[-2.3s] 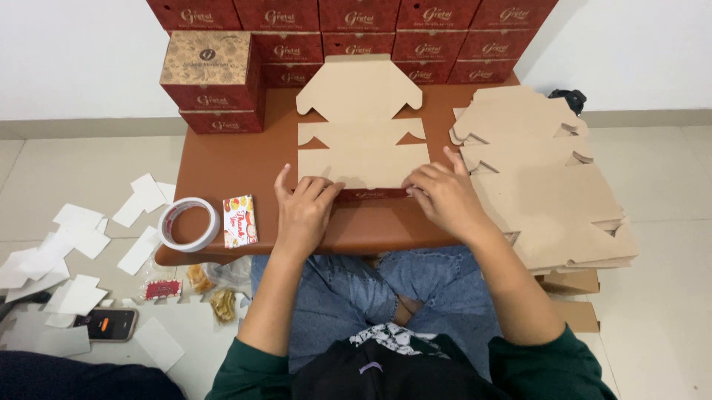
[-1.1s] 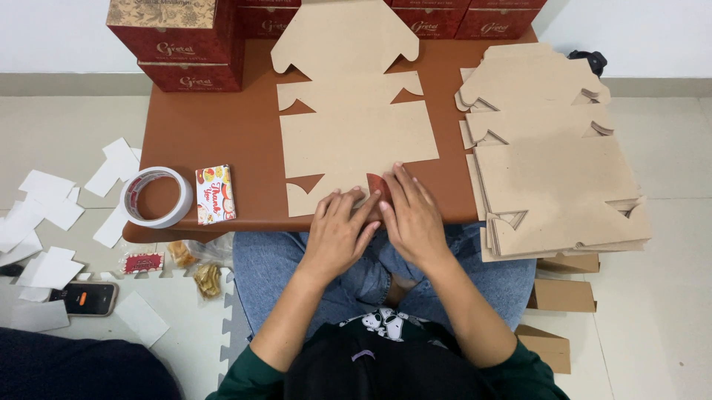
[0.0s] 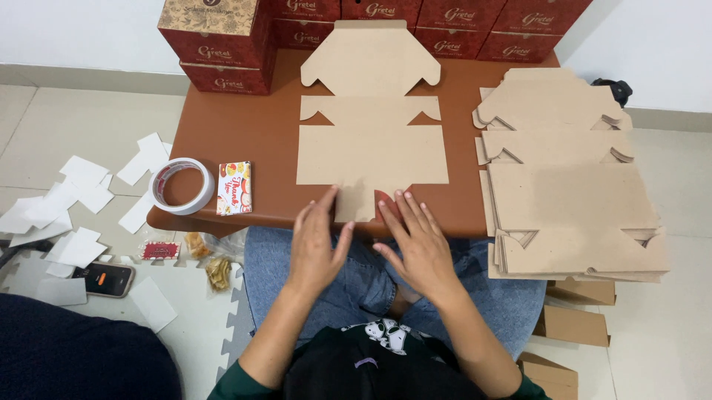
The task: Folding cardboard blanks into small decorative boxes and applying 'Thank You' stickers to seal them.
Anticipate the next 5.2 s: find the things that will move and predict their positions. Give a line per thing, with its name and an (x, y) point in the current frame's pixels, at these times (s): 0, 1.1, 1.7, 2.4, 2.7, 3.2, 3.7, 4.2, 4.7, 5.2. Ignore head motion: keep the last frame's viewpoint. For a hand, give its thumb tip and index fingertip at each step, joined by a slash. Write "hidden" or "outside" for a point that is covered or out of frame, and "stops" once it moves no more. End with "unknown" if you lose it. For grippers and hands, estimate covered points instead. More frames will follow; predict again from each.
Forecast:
left hand: (350, 224)/(335, 187) (381, 229)/(387, 199) (381, 229)/(384, 200) (380, 228)/(380, 201) (374, 229)/(362, 199) (308, 141)/(294, 132) (356, 186)/(348, 162) (352, 152)/(304, 105) (350, 154)/(308, 84) (346, 149)/(317, 98)
right hand: (372, 246)/(378, 203) (394, 220)/(430, 178) (435, 177)/(446, 153) (369, 149)/(389, 125) (361, 199)/(371, 166) (358, 222)/(365, 179) (360, 222)/(368, 182) (400, 149)/(427, 117) (397, 141)/(441, 97) (398, 135)/(438, 94)

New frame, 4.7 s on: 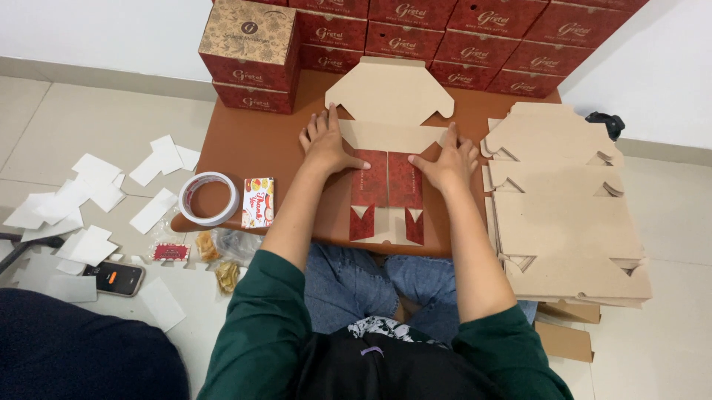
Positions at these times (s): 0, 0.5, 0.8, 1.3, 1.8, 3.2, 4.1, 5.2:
red and kraft folding cardboard box: (387, 150) (387, 149) (389, 148) (385, 143) (384, 146) (383, 205) (375, 203) (376, 203)
left hand: (367, 174)/(331, 106) (362, 168)/(337, 119) (363, 166)/(334, 115) (365, 166)/(333, 113) (366, 166)/(343, 112) (364, 189)/(355, 178) (348, 165)/(321, 129) (340, 152)/(316, 116)
right hand: (411, 164)/(453, 126) (411, 158)/(451, 122) (421, 146)/(455, 114) (395, 145)/(404, 129) (384, 161)/(399, 133) (405, 193)/(418, 164) (372, 160)/(380, 137) (362, 145)/(377, 118)

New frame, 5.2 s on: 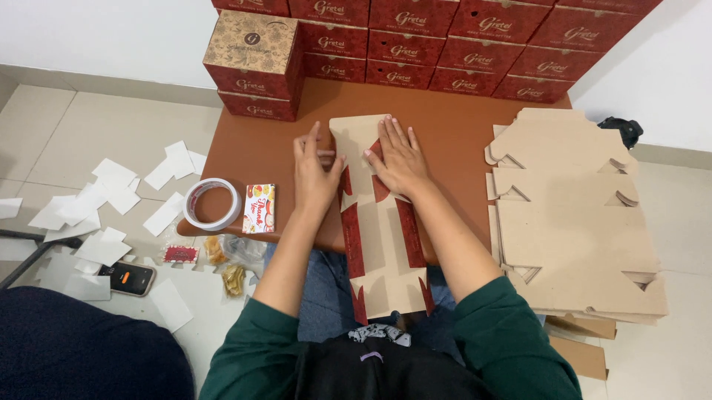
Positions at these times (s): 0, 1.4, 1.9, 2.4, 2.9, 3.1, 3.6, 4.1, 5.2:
red and kraft folding cardboard box: (377, 211) (389, 169) (383, 165) (372, 164) (395, 176) (415, 170) (394, 175) (391, 179) (396, 173)
left hand: (341, 160)/(317, 124) (315, 166)/(299, 147) (407, 195)/(411, 190) (408, 197)/(412, 201) (413, 225)/(420, 231) (378, 207)/(387, 211) (371, 247)/(363, 244) (358, 243)/(350, 249) (372, 223)/(372, 220)
right hand: (364, 153)/(380, 125) (475, 230)/(479, 197) (461, 214)/(457, 210) (438, 210)/(436, 213) (509, 186)/(495, 180) (496, 229)/(489, 224) (403, 224)/(395, 206) (392, 221)/(395, 225) (445, 194)/(444, 186)

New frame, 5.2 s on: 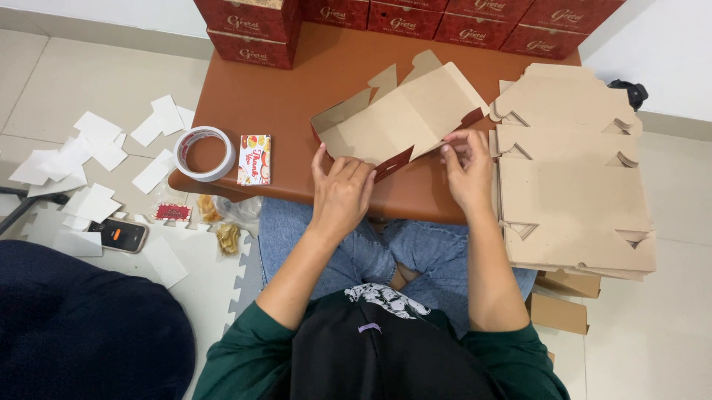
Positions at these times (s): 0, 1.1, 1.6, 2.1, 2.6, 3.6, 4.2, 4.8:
left hand: (372, 173)/(372, 170) (413, 186)/(428, 166) (357, 148)/(372, 136) (367, 149)/(361, 144) (378, 151)/(376, 149) (332, 145)/(334, 140) (290, 174)/(283, 171) (247, 192)/(248, 183)
right hand: (447, 147)/(447, 138) (436, 160)/(423, 144) (459, 177)/(448, 168) (403, 180)/(394, 163) (395, 183)/(383, 169) (430, 157)/(425, 146) (359, 173)/(350, 164) (252, 153)/(249, 132)

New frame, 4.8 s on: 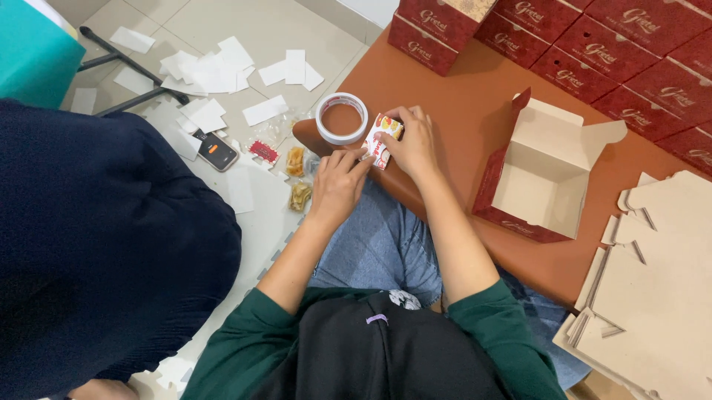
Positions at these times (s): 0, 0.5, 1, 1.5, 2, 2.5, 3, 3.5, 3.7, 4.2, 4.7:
red and kraft folding cardboard box: (545, 172) (545, 172) (545, 172) (545, 172) (545, 172) (545, 172) (545, 172) (548, 173) (544, 172) (575, 183) (558, 203)
Thank You sticker card: (382, 140) (381, 141) (385, 137) (459, 160) (550, 184) (570, 180) (528, 201) (522, 194) (522, 194) (522, 194) hidden
left hand: (367, 169)/(372, 161) (376, 161)/(371, 161) (380, 163)/(373, 142) (433, 155)/(432, 139) (532, 185)/(537, 164) (570, 172)/(564, 161) (513, 181)/(515, 175) (550, 92)/(530, 65) (539, 85)/(516, 78) (527, 161)/(532, 133) (507, 198)/(515, 161)
right hand: (381, 136)/(388, 116) (386, 125)/(388, 124) (396, 115)/(400, 119) (495, 154)/(482, 154) (576, 189)/(584, 170) (568, 190)/(587, 167) (542, 182)/(538, 178) (622, 115)/(642, 117) (632, 124)/(632, 114) (615, 209)/(670, 186) (586, 233)/(643, 205)

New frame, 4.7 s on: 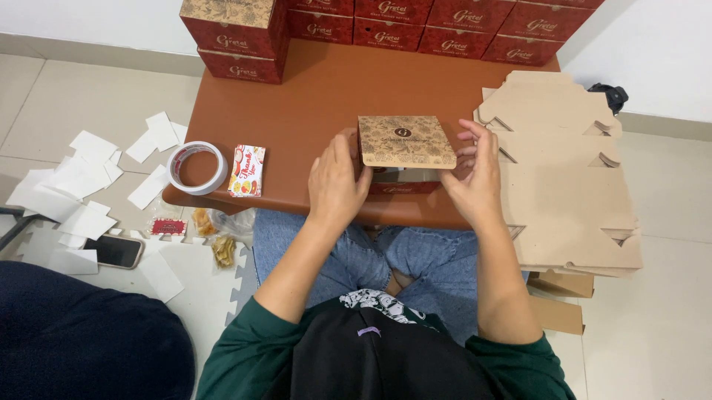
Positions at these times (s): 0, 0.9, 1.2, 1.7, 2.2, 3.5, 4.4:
red and kraft folding cardboard box: (404, 152) (397, 151) (395, 150) (366, 123) outside outside outside
left hand: (367, 168)/(352, 134) (367, 178)/(366, 174) (362, 180)/(361, 178) (324, 156)/(335, 147) (172, 6)/outside (361, 171)/(361, 144) (374, 161)/(382, 148)
right hand: (440, 166)/(464, 122) (438, 176)/(433, 169) (438, 178)/(432, 172) (408, 155)/(405, 147) (284, 26)/(277, 10) (400, 179)/(421, 147) (456, 190)/(469, 156)

